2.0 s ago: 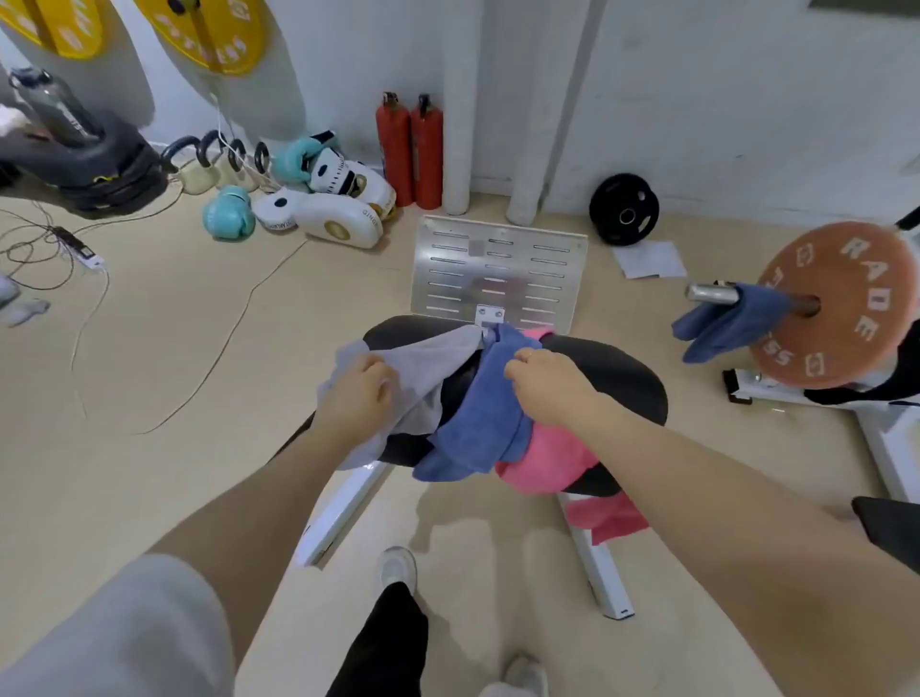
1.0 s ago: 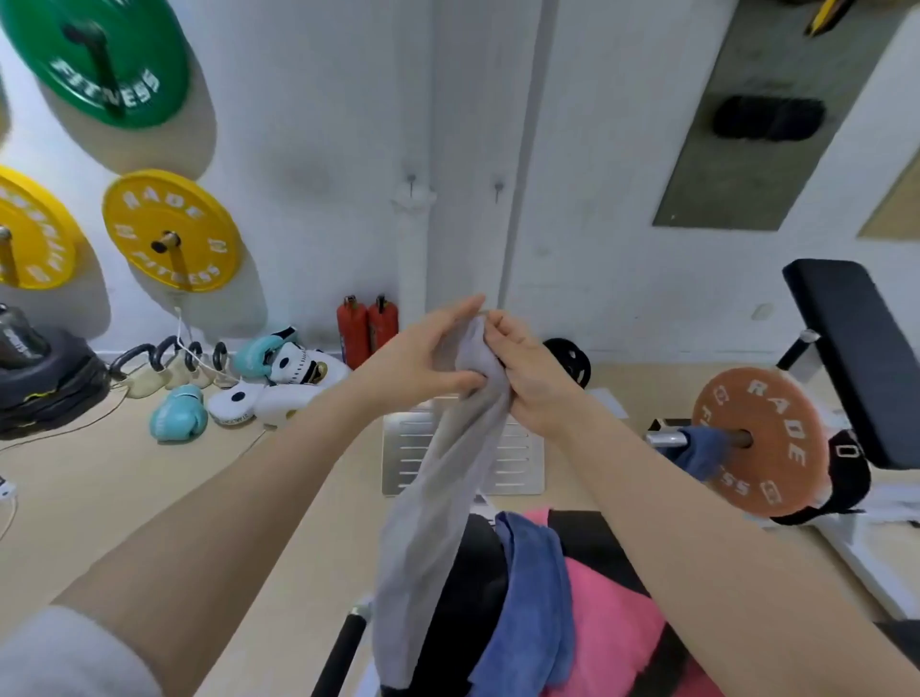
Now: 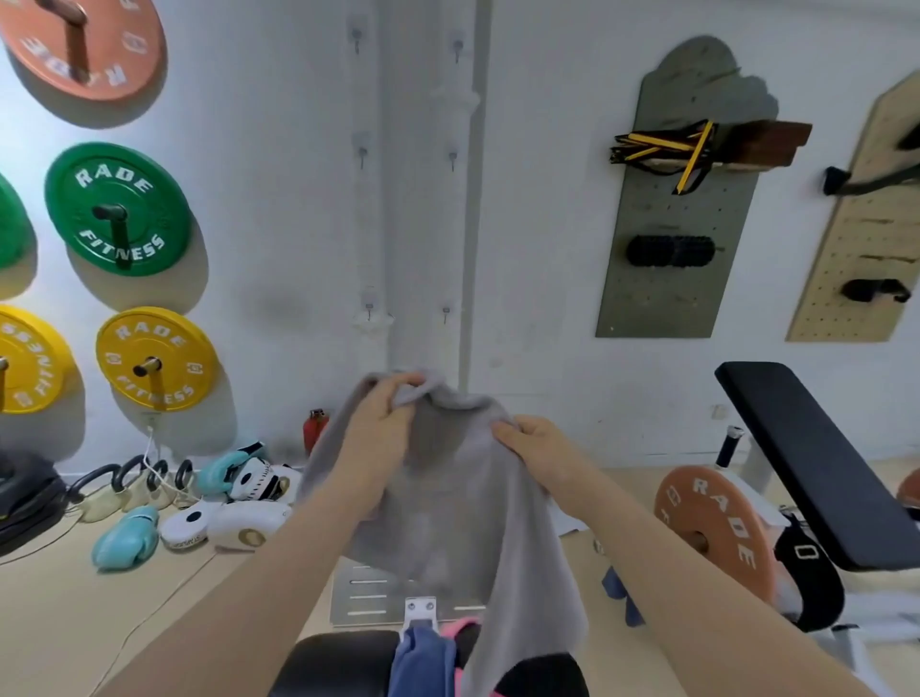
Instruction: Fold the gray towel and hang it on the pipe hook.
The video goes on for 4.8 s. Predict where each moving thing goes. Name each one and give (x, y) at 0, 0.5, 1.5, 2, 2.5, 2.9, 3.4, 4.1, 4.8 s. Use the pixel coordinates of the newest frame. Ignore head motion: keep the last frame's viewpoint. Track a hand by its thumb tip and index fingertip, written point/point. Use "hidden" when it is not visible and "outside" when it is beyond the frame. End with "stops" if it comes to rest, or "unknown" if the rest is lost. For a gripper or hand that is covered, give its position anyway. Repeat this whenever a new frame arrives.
gray towel: (457, 510) (540, 586) (489, 554) (523, 585) (530, 626) (527, 618) (510, 604) (513, 631) (504, 574)
left hand: (418, 390)/(435, 376) (537, 452)/(538, 455) (482, 458)/(484, 456) (494, 448)/(476, 465) (469, 495)/(474, 507) (470, 483)/(478, 494) (462, 462)/(467, 476) (421, 436)/(438, 440) (439, 462)/(455, 459)
right hand: (490, 422)/(484, 450) (531, 456)/(535, 423) (494, 465)/(489, 431) (517, 475)/(519, 491) (569, 501)/(568, 504) (535, 528)/(546, 513) (513, 472)/(561, 506) (487, 558)/(505, 583) (547, 602)/(557, 599)

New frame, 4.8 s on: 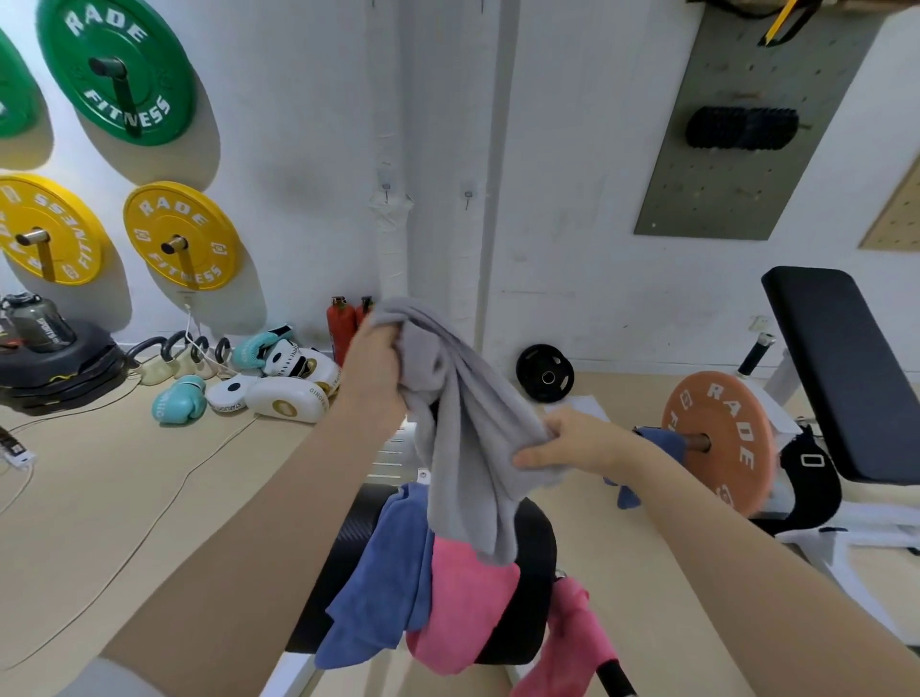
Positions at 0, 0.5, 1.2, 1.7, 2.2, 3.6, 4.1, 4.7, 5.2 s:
gray towel: (467, 431) (497, 522) (488, 474) (500, 511) (454, 515) (493, 529) (430, 596) (260, 652) outside
left hand: (408, 321)/(422, 316) (453, 384)/(466, 369) (489, 390)/(496, 374) (484, 394)/(497, 382) (407, 445)/(424, 433) (466, 433)/(462, 459) (441, 411)/(453, 446) (272, 497)/(275, 489) (150, 562)/(177, 546)
right hand: (508, 460)/(522, 460) (524, 404)/(516, 383) (510, 374)/(501, 367) (504, 436)/(474, 390) (534, 461)/(527, 468) (551, 472)/(524, 440) (483, 444)/(456, 415) (345, 558)/(301, 559) (128, 589)/(149, 620)

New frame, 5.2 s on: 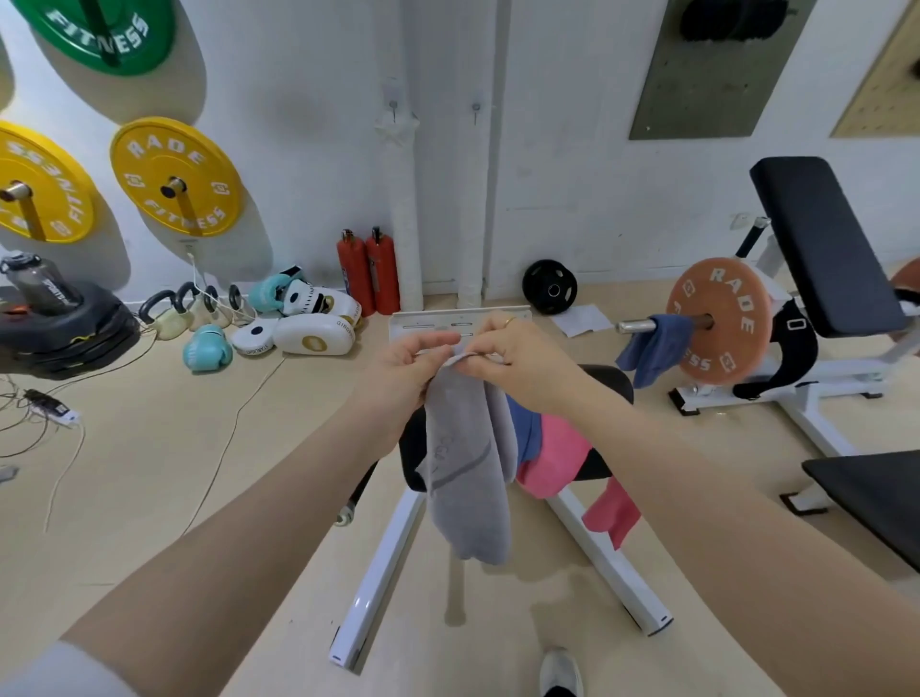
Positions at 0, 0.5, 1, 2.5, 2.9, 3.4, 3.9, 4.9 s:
gray towel: (469, 457) (425, 505) (448, 430) (333, 386) (167, 374) (72, 398) (89, 338) (179, 222)
left hand: (451, 348)/(464, 338) (401, 358)/(420, 340) (415, 323)/(433, 308) (241, 306)/(268, 307) (76, 302)/(102, 288) (9, 354)/outside (13, 270)/(20, 291) (177, 166)/(183, 159)
right hand: (453, 359)/(465, 380) (394, 370)/(427, 390) (402, 332)/(410, 308) (355, 350)/(371, 348) (225, 310)/(238, 310) (143, 309)/(154, 315) (164, 247)/(143, 236) (166, 166)/(178, 169)

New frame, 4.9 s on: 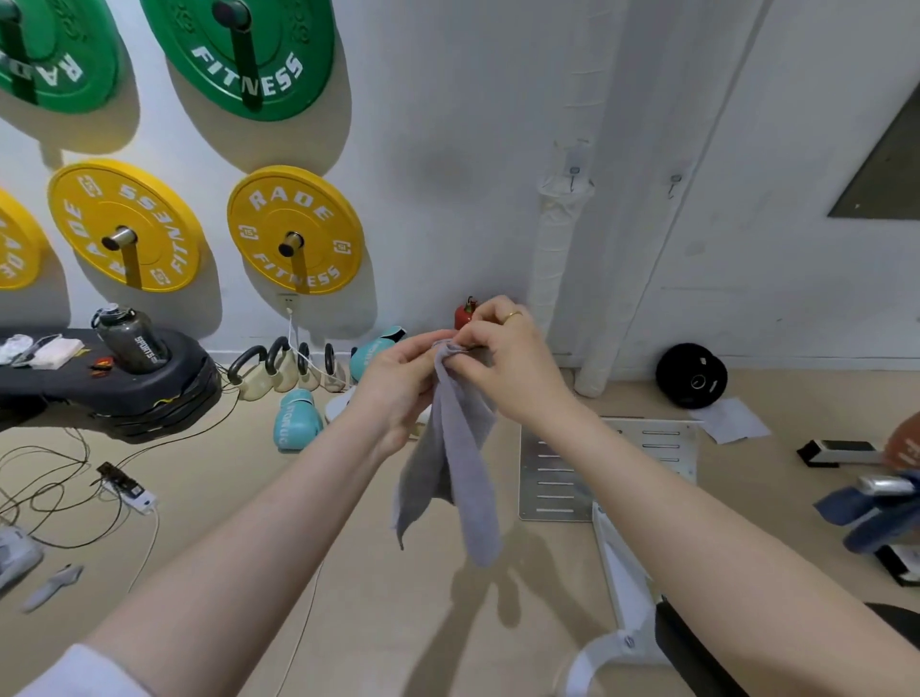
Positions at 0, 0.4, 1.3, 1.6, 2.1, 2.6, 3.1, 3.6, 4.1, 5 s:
gray towel: (453, 453) (446, 467) (360, 489) (328, 519) (229, 578) (241, 616) (311, 551) (443, 354) (461, 303) (523, 294)
left hand: (451, 347)/(461, 336) (437, 336)/(462, 336) (301, 379)/(320, 374) (274, 417)/(284, 413) (194, 441)/(240, 414) (188, 452)/(211, 428) (280, 444)/(293, 442) (405, 294)/(418, 283) (447, 242)/(469, 231) (484, 253)/(497, 224)
right hand: (443, 354)/(450, 351) (437, 335)/(471, 345) (426, 371)/(432, 369) (410, 459)/(407, 424) (345, 525)/(376, 516) (320, 553)/(320, 556) (424, 471)/(425, 470) (508, 305)/(492, 305) (529, 308)/(537, 314) (573, 243)/(556, 240)

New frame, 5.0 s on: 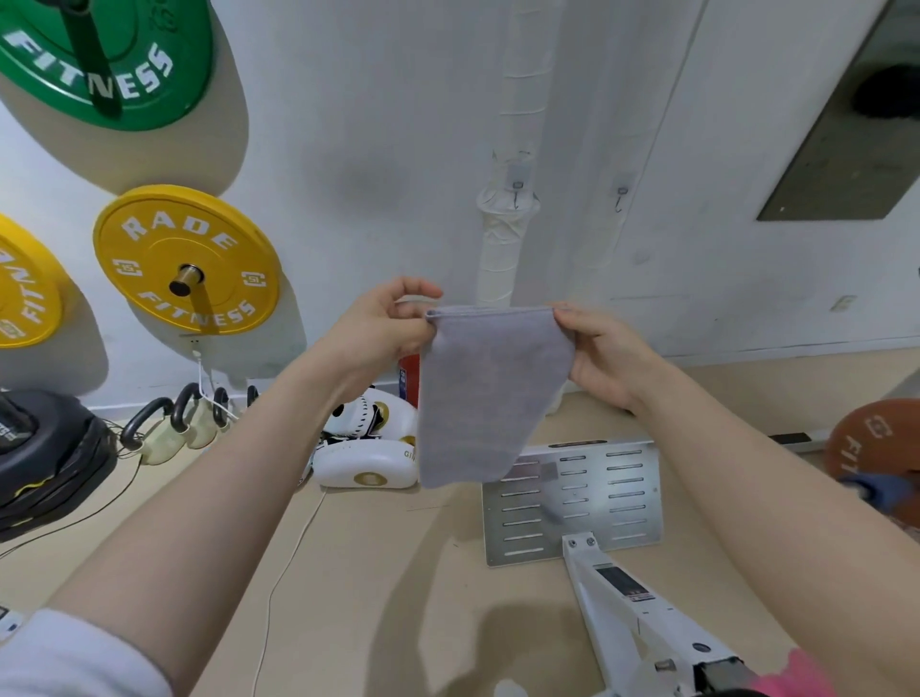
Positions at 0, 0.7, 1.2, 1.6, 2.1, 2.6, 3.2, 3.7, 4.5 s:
gray towel: (486, 391) (494, 401) (464, 390) (472, 331) (431, 233) (414, 214) (460, 248) (494, 249) (519, 242)
left hand: (428, 338)/(442, 299) (474, 409)/(485, 389) (425, 325)/(438, 334) (430, 282)/(419, 261) (375, 168)/(371, 149) (378, 182)/(376, 134) (408, 231)/(425, 219) (494, 198)/(504, 185) (511, 205)/(512, 207)
right hand: (546, 314)/(524, 315) (535, 273)/(518, 267) (497, 331)/(484, 331) (507, 271)/(498, 275) (476, 167)/(452, 180) (443, 184)/(431, 176) (472, 205)/(468, 206) (499, 197)/(491, 198) (528, 204)/(525, 203)

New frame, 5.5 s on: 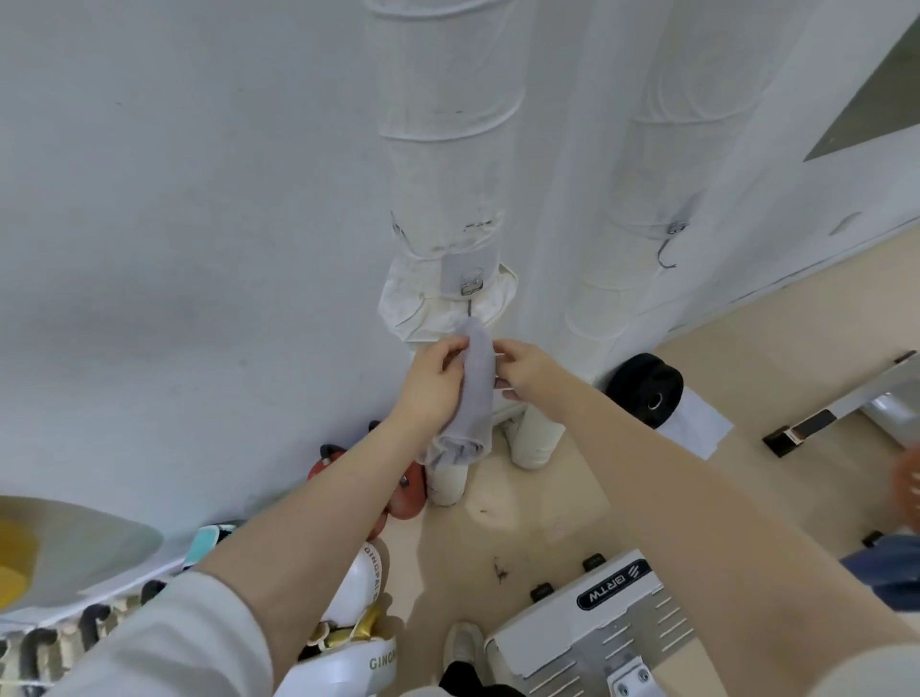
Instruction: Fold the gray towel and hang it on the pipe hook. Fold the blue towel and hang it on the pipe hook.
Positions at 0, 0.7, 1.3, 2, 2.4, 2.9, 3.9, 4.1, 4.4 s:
gray towel: (469, 395) (466, 357) stops
left hand: (463, 351)/(479, 346) outside/(522, 695) outside outside outside outside outside outside outside
right hand: (492, 365)/(478, 353) outside outside outside unknown

